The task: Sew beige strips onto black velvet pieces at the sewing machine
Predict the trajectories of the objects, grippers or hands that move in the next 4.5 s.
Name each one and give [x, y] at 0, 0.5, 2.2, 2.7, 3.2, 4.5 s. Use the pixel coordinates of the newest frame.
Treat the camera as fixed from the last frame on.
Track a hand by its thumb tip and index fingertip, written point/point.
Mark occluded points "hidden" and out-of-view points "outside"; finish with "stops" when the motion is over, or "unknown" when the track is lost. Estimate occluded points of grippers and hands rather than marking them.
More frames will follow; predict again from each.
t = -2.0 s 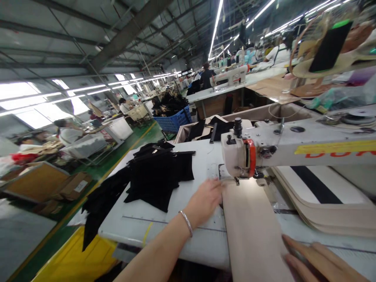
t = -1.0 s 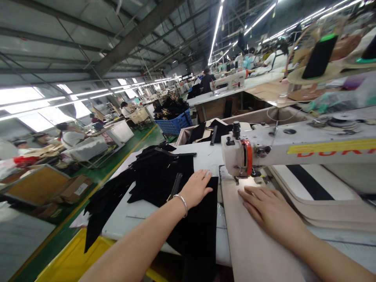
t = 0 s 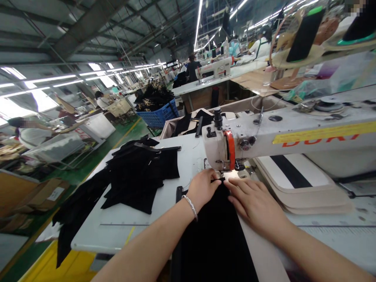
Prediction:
black velvet piece with zipper: [213, 235] [212, 230] [209, 227] [204, 204] [205, 197] [200, 170]
beige panel: [253, 239] [252, 235] [247, 226] [240, 205] [240, 205] [234, 183]
left hand: [219, 182]/[217, 181] [219, 182]/[221, 182] [229, 227]/[235, 206] [196, 185]/[204, 176] [177, 186]/[181, 175] [222, 207]/[230, 204]

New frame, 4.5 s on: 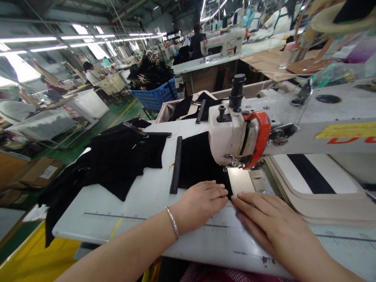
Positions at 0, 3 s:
black velvet piece with zipper: [200, 164] [219, 91]
beige panel: [311, 175] [324, 178]
left hand: [222, 207]/[231, 203] [205, 156]/[208, 149]
right hand: [245, 217]/[234, 201] [302, 191]/[321, 164]

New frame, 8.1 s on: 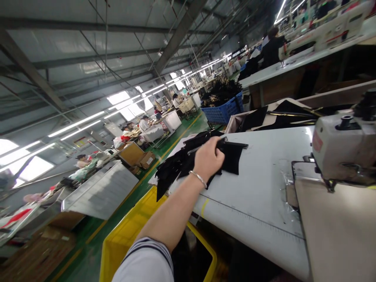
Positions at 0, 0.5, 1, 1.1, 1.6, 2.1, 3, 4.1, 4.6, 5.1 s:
black velvet piece with zipper: [223, 159] [248, 232] [247, 232] [251, 231] [295, 247] [307, 246] [310, 249] [303, 241] [303, 229] [295, 200]
beige panel: [338, 231] [338, 231] [338, 231] [338, 231] outside outside outside outside outside outside
left hand: [218, 152]/[222, 141] [272, 201]/[276, 199] [275, 206]/[269, 204] [267, 197]/[264, 198] [307, 194]/[307, 195] [318, 190]/[314, 189] [340, 233]/[346, 219] outside outside outside

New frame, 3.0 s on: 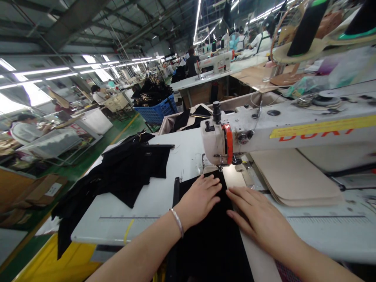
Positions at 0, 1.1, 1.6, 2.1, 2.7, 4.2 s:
black velvet piece with zipper: [210, 227] [205, 225] [205, 213] [201, 190] [197, 171] [193, 149]
beige panel: [250, 231] [247, 229] [244, 217] [237, 194] [231, 180] [220, 154]
left hand: [223, 204]/[226, 191] [230, 263]/[243, 240] [227, 245]/[238, 227] [228, 241]/[237, 232] [220, 207]/[228, 205] [213, 173]/[219, 174]

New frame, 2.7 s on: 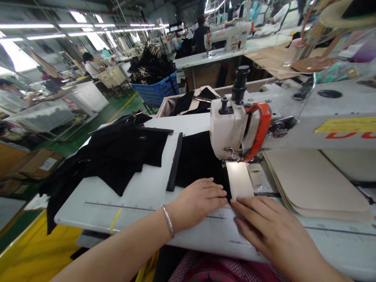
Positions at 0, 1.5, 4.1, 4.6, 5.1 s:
black velvet piece with zipper: [197, 163] [194, 137] hidden hidden hidden
beige panel: [238, 179] [226, 147] hidden hidden hidden
beige panel: [314, 182] [314, 182] [237, 218] [236, 218] [231, 205]
left hand: [219, 206]/[229, 205] [214, 166]/[221, 168] [219, 181]/[229, 176] [220, 180]/[230, 174] [149, 164]/[161, 149]
right hand: [242, 220]/[233, 204] [232, 185]/[227, 168] unknown

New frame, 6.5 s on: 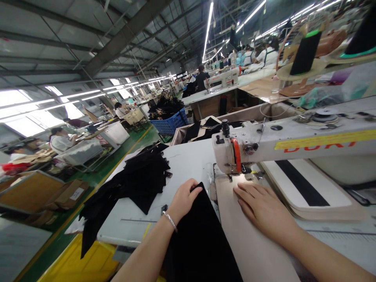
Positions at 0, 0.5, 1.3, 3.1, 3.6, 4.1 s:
black velvet piece with zipper: [200, 239] [220, 232] [222, 226] [222, 225] [221, 215] [214, 192]
beige panel: [253, 231] [263, 241] [263, 239] [261, 233] [257, 224] [251, 204]
left hand: [201, 187]/[200, 189] [228, 185]/[227, 186] [229, 187]/[232, 184] [244, 276]/[252, 251] [237, 220]/[244, 204] [237, 244]/[250, 240]

